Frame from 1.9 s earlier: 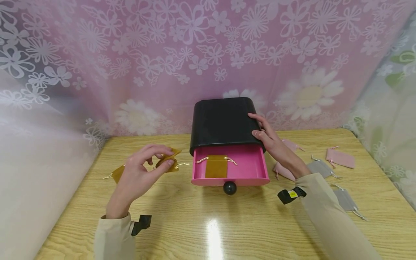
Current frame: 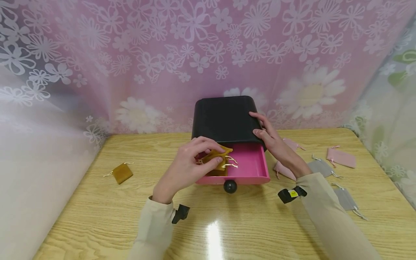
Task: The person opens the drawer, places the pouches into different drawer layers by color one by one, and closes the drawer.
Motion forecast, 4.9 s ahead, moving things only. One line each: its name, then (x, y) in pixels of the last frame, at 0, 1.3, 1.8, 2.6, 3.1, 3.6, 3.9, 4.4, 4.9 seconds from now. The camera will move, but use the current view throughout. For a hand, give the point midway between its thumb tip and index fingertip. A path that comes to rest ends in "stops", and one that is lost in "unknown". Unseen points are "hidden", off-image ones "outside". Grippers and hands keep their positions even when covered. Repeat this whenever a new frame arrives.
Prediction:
mustard drawstring pouch: (218, 157) (221, 160) stops
left hand: (227, 158) (231, 160) (229, 160) (215, 157) (202, 157) (192, 158) (187, 158) (180, 159) (173, 161)

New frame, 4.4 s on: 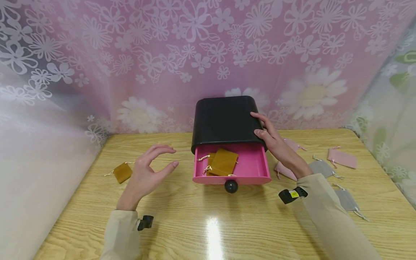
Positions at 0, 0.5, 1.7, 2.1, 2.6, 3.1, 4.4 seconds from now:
left hand: (181, 158) (174, 160) (153, 166) (144, 168) (133, 170) (128, 173) (129, 176)

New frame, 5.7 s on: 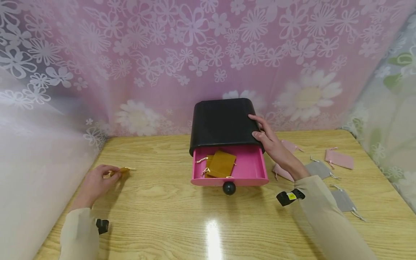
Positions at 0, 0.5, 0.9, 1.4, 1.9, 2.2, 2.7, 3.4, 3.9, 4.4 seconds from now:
mustard drawstring pouch: (119, 172) (127, 159) (132, 148) (140, 144) (146, 142) (152, 141) (159, 141) (170, 141) (184, 143) (196, 147)
left hand: (126, 173) (131, 159) (137, 150) (144, 146) (150, 145) (155, 144) (162, 143) (174, 144) (187, 146) (199, 150)

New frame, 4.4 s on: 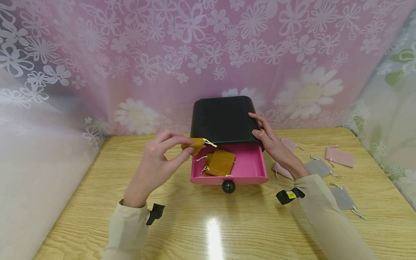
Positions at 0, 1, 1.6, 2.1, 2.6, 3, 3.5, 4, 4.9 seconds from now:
mustard drawstring pouch: (194, 146) (215, 156) (220, 159) stops
left hand: (198, 148) (218, 160) (224, 161) (224, 163) (221, 167) (222, 176) (225, 189) (229, 189) (233, 188)

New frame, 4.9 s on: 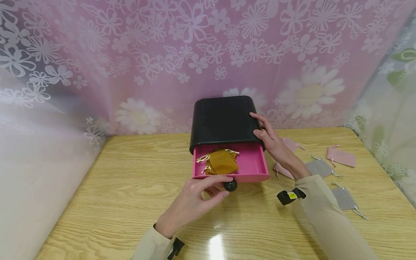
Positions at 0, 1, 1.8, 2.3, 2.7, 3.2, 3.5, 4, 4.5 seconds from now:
pink drawer with black knob: (230, 165) (230, 162) (229, 159) (229, 157) (229, 155) (229, 155) (228, 154) (228, 153) (228, 150)
left hand: (234, 188) (234, 184) (233, 176) (233, 172) (233, 168) (233, 164) (233, 162) (232, 160) (232, 158)

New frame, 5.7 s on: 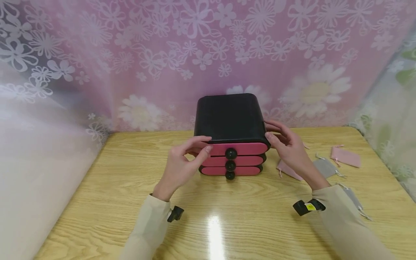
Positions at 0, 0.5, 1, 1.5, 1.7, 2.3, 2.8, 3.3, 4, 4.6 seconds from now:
left hand: (215, 146) (201, 124) (205, 116) (208, 115) (209, 115) stops
right hand: (270, 128) (277, 137) (278, 155) (260, 166) (253, 168) (239, 169) (235, 169) (235, 170) (237, 174) (237, 180)

